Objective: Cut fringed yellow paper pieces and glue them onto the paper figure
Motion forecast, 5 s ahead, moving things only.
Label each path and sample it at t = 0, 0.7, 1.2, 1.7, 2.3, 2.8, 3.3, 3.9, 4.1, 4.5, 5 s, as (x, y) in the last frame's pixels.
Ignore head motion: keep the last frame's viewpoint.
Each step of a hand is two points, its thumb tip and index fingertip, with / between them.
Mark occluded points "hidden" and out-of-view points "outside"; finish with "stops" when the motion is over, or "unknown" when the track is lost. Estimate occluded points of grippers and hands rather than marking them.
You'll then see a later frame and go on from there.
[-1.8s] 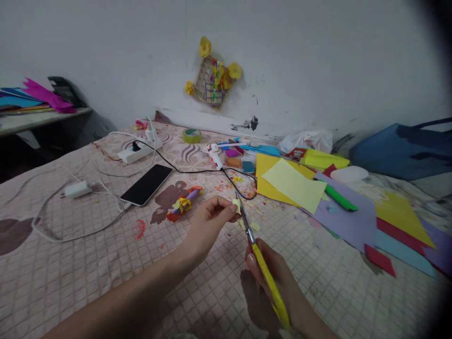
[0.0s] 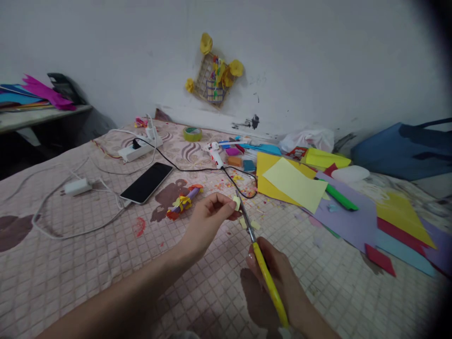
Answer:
yellow and red handled scissors: (256, 247) (259, 243) (260, 246) (259, 246) (258, 246) (258, 245) (258, 245) (258, 246) (257, 246) (263, 239) (285, 227)
small pale yellow paper piece: (237, 202) (237, 202) (234, 202) (235, 203) (234, 203) (234, 203) (235, 203) (235, 203) (234, 203) (236, 204) (253, 238)
left hand: (238, 203)/(234, 208) (237, 202)/(234, 207) (236, 203)/(231, 206) (236, 203)/(231, 207) (235, 203)/(230, 207) (235, 203)/(230, 207) (235, 204)/(230, 207) (236, 204)/(229, 207) (235, 203)/(230, 207) (237, 205)/(231, 209) (258, 239)/(249, 242)
right hand: (244, 254)/(254, 265) (247, 252)/(254, 263) (248, 255)/(259, 266) (248, 256)/(258, 266) (248, 256)/(258, 266) (248, 255)/(258, 265) (248, 255)/(259, 266) (248, 255)/(259, 267) (247, 255)/(260, 268) (257, 245)/(259, 260) (263, 237)/(265, 239)

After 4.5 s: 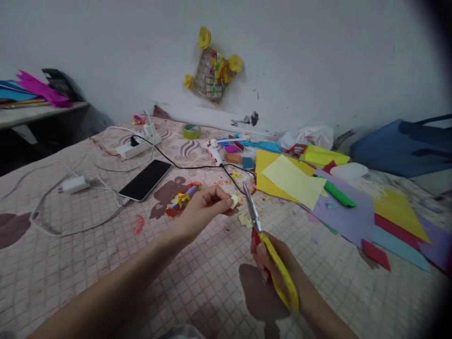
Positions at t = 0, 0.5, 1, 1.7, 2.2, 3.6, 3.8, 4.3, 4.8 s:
yellow and red handled scissors: (261, 235) (283, 223) (281, 224) (281, 221) (274, 223) (267, 234) (260, 238) (252, 242) (253, 241)
small pale yellow paper piece: (234, 201) (251, 234) (254, 244) (257, 246) (254, 237) (244, 208) (238, 199) (233, 198) (232, 199)
left hand: (235, 202)/(230, 206) (256, 235)/(247, 238) (257, 238)/(252, 242) (252, 245)/(261, 240) (258, 242)/(253, 243) (246, 207)/(240, 212) (240, 198)/(234, 203) (233, 197)/(228, 203) (233, 197)/(229, 203)
right hand: (255, 241)/(257, 256) (261, 233)/(263, 235) (258, 235)/(263, 235) (259, 237)/(264, 235) (257, 237)/(261, 242) (256, 240)/(253, 249) (249, 244)/(251, 258) (241, 253)/(252, 263) (242, 252)/(253, 261)

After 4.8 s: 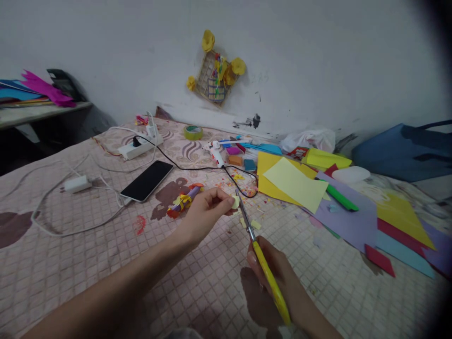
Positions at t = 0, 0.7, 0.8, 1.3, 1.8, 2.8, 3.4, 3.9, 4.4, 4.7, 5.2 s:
yellow and red handled scissors: (256, 245) (256, 246) (256, 246) (256, 245) (261, 239) (278, 228) (279, 227) (267, 238) (261, 244) stops
small pale yellow paper piece: (235, 202) (235, 202) (235, 201) (233, 200) (235, 204) (253, 241) (253, 236) (238, 203) stops
left hand: (236, 199)/(232, 205) (235, 198)/(231, 204) (234, 198)/(231, 204) (234, 198)/(230, 203) (236, 202)/(230, 207) (257, 245)/(249, 246) (257, 242)/(248, 244) (240, 206)/(233, 209) (238, 202)/(232, 205) stops
right hand: (244, 256)/(256, 265) (245, 255)/(255, 264) (246, 255)/(256, 265) (243, 257)/(254, 266) (250, 246)/(257, 260) (257, 242)/(264, 240) (258, 239)/(264, 239) (256, 246)/(261, 254) (252, 255)/(258, 263) (252, 257)/(259, 263) (250, 254)/(258, 263)

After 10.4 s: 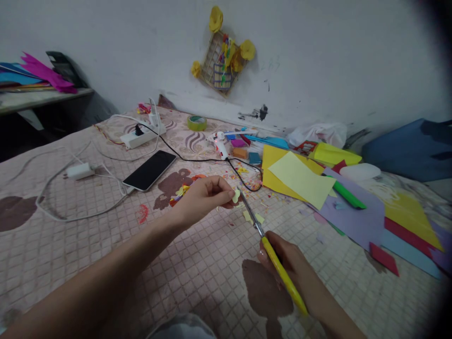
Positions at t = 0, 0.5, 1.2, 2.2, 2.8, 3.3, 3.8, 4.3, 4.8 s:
yellow and red handled scissors: (265, 240) (267, 237) (281, 224) (282, 226) (270, 236) (262, 241) stops
small pale yellow paper piece: (236, 196) (235, 198) (225, 214) hidden hidden hidden hidden hidden hidden
small pale yellow paper piece: hidden hidden hidden (259, 232) (246, 203) (239, 193) stops
left hand: (238, 196)/(233, 197) (236, 196)/(231, 198) (224, 213)/(222, 219) (264, 238)/(255, 238) (249, 205)/(242, 209) (242, 195)/(237, 201) stops
right hand: (254, 254)/(265, 261) (257, 249)/(264, 258) (276, 233)/(278, 247) (260, 238)/(268, 234) (260, 243)/(261, 254) (250, 250)/(257, 259) stops

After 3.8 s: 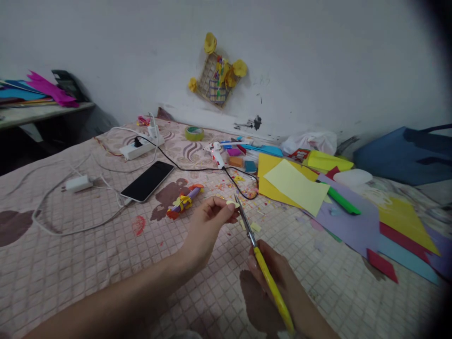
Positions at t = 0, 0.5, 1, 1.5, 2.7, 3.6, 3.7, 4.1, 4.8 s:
yellow and red handled scissors: (256, 250) (256, 250) (256, 249) (260, 244) (284, 229) (281, 227) (277, 229) (277, 231) (264, 244)
small pale yellow paper piece: hidden hidden hidden hidden hidden (256, 238) (256, 237) (256, 241) (240, 207)
left hand: (235, 205)/(232, 210) (235, 205)/(230, 210) (235, 204)/(230, 210) (235, 206)/(230, 210) (241, 222)/(242, 223) (259, 242)/(254, 237) (259, 242)/(254, 236) (261, 241)/(250, 246) (240, 206)/(236, 211)
right hand: (244, 260)/(253, 267) (243, 260)/(255, 268) (244, 260)/(254, 268) (250, 253)/(257, 269) (272, 234)/(277, 249) (260, 238)/(267, 238) (259, 238)/(266, 238) (259, 239)/(268, 240) (255, 253)/(261, 263)

